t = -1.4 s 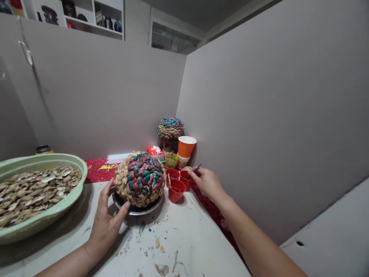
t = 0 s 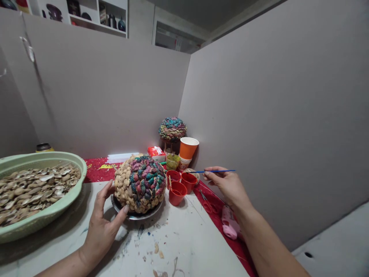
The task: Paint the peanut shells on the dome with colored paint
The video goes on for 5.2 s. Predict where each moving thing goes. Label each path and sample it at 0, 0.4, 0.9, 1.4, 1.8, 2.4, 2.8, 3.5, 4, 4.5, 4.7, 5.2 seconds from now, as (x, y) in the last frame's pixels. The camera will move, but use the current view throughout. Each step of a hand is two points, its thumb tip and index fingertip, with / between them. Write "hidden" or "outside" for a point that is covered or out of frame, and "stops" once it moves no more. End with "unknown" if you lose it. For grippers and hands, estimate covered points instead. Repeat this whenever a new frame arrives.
blue paintbrush: (210, 172) (209, 172) (208, 172) (228, 174) (191, 226) (191, 222) (195, 224) (188, 229) (190, 232) (191, 230) (190, 225) (238, 215)

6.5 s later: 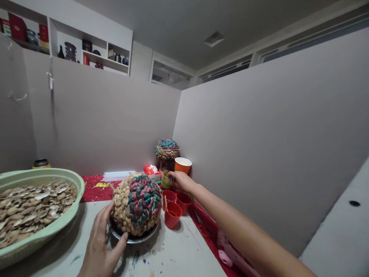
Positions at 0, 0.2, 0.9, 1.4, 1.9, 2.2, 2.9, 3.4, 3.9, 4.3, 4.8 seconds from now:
blue paintbrush: (172, 178) (177, 176) (266, 271) outside outside outside outside outside outside (185, 238) (196, 225)
clear plastic cup smeared with yellow-green paint: (167, 179) (169, 177) hidden outside outside outside outside outside outside outside outside
left hand: (120, 229)/(112, 205) (121, 229)/(112, 204) (115, 235)/(108, 205) outside/(135, 276) outside/(134, 275) outside outside/(145, 275) unknown
right hand: (167, 182)/(166, 176) (170, 180)/(169, 173) (226, 246)/(223, 255) outside outside outside outside outside outside (186, 227)/(187, 238) (192, 220)/(190, 227)

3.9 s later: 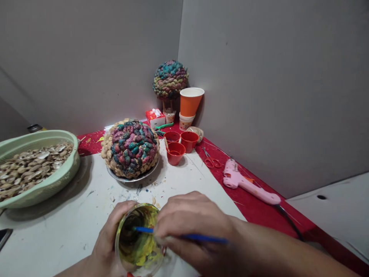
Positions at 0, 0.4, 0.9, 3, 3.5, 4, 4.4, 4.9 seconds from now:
blue paintbrush: (179, 235) (168, 180) (186, 164) (190, 155) (193, 161) (179, 177) (180, 193) (162, 207)
clear plastic cup smeared with yellow-green paint: (140, 239) (134, 217) (138, 213) hidden hidden hidden (136, 218) (139, 225)
left hand: (146, 244)/(130, 203) (144, 232)/(126, 197) (140, 230)/(128, 194) unknown
right hand: (160, 236)/(157, 249) (167, 171)/(173, 178) (179, 161)/(179, 167) (176, 153)/(178, 161) (180, 157)/(180, 165) (174, 170)/(178, 180) (167, 196)/(169, 201) (152, 210)/(157, 216)

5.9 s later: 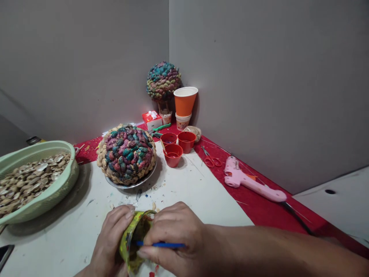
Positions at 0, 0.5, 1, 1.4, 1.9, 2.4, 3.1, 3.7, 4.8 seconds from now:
blue paintbrush: (159, 245) (156, 193) (154, 186) (160, 184) (161, 192) (133, 209) (123, 225) (118, 216) (126, 201)
clear plastic cup smeared with yellow-green paint: (138, 241) (132, 220) (135, 218) (140, 218) (144, 220) (132, 229) (132, 231) (131, 231) (133, 209)
left hand: (140, 249)/(128, 218) (138, 234)/(123, 199) (136, 236)/(125, 198) (144, 241)/(132, 198) (147, 246)/(137, 200) (137, 255)/(136, 221) (135, 258)/(134, 220) (136, 258)/(134, 221) (135, 237)/(131, 192)
right hand: (139, 252)/(149, 258) (149, 188)/(161, 193) (156, 174)/(162, 181) (156, 189)/(161, 181) (158, 190)/(153, 187) (132, 205)/(114, 207) (124, 213)/(99, 219) (122, 209)/(96, 216) (124, 193)/(104, 198)

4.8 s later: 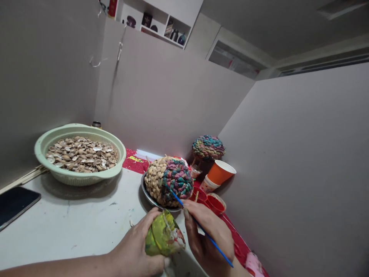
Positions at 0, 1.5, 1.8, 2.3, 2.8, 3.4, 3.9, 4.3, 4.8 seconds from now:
blue paintbrush: (198, 225) (191, 221) (193, 221) (189, 212) (195, 215) (198, 245) (185, 257) (187, 259) (206, 211)
clear plastic cup smeared with yellow-green paint: (164, 235) (162, 233) (161, 231) (162, 233) (162, 232) (162, 235) (164, 246) (166, 245) (156, 221)
left hand: (162, 266)/(166, 216) (168, 262)/(164, 216) (171, 258)/(165, 214) (171, 261)/(165, 216) (164, 260)/(165, 214) (162, 245)/(159, 207) (165, 253)/(162, 217) (162, 246)/(164, 218) (155, 236)/(151, 203)
right hand: (188, 216)/(180, 209) (184, 217)/(177, 209) (183, 214)/(177, 208) (181, 209)/(176, 201) (185, 209)/(180, 203) (187, 237)/(178, 238) (178, 248)/(173, 253) (170, 250)/(163, 254) (201, 205)/(195, 212)

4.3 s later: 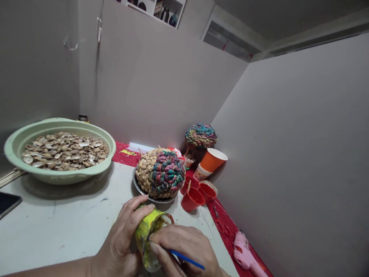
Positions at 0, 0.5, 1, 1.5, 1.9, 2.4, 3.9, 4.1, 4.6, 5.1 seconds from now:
blue paintbrush: (173, 252) (194, 202) (195, 201) (183, 207) (184, 208) (174, 208) (177, 207) (199, 217) (194, 228) (179, 251)
clear plastic cup smeared with yellow-green paint: (154, 239) (146, 214) (144, 211) (145, 212) (146, 213) (146, 214) (147, 217) (147, 216) (149, 226) (153, 237)
left hand: (151, 239)/(152, 212) (145, 229)/(141, 197) (145, 229)/(143, 196) (145, 231)/(144, 198) (145, 231)/(144, 198) (148, 233)/(147, 199) (147, 238)/(147, 202) (143, 237)/(145, 201) (151, 238)/(146, 203) (151, 246)/(148, 208)
right hand: (156, 245)/(149, 249) (188, 196)/(183, 203) (181, 197)/(179, 194) (174, 204)/(170, 199) (174, 205)/(169, 200) (167, 203)/(161, 201) (169, 203)/(163, 207) (181, 208)/(176, 212) (181, 226)/(183, 239) (171, 237)/(165, 242)

